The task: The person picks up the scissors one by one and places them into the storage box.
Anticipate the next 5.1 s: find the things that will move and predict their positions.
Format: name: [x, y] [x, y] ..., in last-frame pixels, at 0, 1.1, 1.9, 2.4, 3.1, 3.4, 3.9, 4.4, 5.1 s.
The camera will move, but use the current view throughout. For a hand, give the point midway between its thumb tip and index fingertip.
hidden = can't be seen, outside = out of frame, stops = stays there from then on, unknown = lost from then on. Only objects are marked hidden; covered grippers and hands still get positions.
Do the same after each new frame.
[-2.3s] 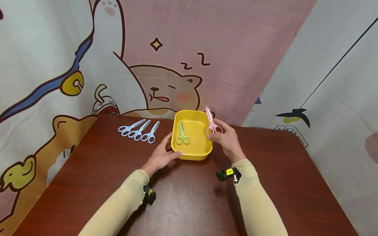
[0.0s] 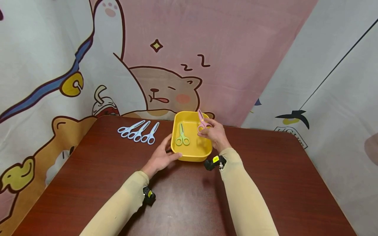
pink scissors: [203, 122] [197, 124] [195, 129] [193, 131] [191, 133] stops
right hand: [206, 125] [200, 127] [198, 132] [196, 134] [195, 136] [196, 134] [199, 130] [204, 130] [214, 134]

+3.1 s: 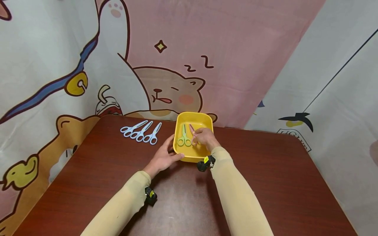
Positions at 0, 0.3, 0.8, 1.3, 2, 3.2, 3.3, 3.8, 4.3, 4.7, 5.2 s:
left hand: [183, 144] [183, 144] [183, 144] [183, 144] [183, 144] [183, 144] [183, 145] [183, 144] [183, 144] [178, 142] [171, 139]
right hand: [197, 137] [198, 135] [201, 130] [207, 131] [217, 136] [214, 146] stops

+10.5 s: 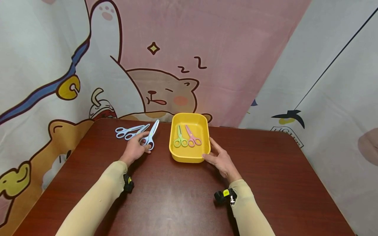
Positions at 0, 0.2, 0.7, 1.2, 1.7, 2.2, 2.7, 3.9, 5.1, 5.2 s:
light blue scissors: [150, 136] [149, 136] [149, 135] [151, 135] [152, 134] [153, 134] [153, 134] [158, 132] [163, 132] [163, 132]
left hand: [154, 140] [153, 140] [153, 141] [155, 139] [156, 138] [158, 138] [157, 138] [162, 136] [168, 133] [169, 133]

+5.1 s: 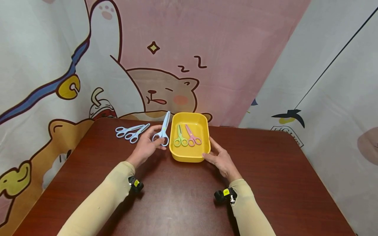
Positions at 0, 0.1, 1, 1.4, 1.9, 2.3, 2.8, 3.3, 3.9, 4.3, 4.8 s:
light blue scissors: [163, 131] [163, 131] [170, 129] [173, 128] [176, 128] [178, 128] [180, 129] [183, 128] [187, 127] [189, 127] [191, 128]
left hand: [168, 133] [169, 133] [176, 131] [178, 130] [181, 129] [183, 129] [185, 129] [188, 130] [192, 127] [193, 128] [195, 128]

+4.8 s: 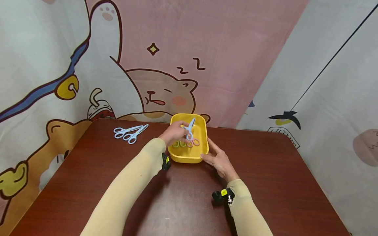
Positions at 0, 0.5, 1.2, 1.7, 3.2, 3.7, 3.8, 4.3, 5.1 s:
light blue scissors: [190, 128] [191, 130] [193, 133] [194, 136] [196, 138] stops
left hand: [193, 129] [194, 129] [196, 132] [194, 134] [198, 131] [196, 129] [196, 130] [193, 131] [180, 129]

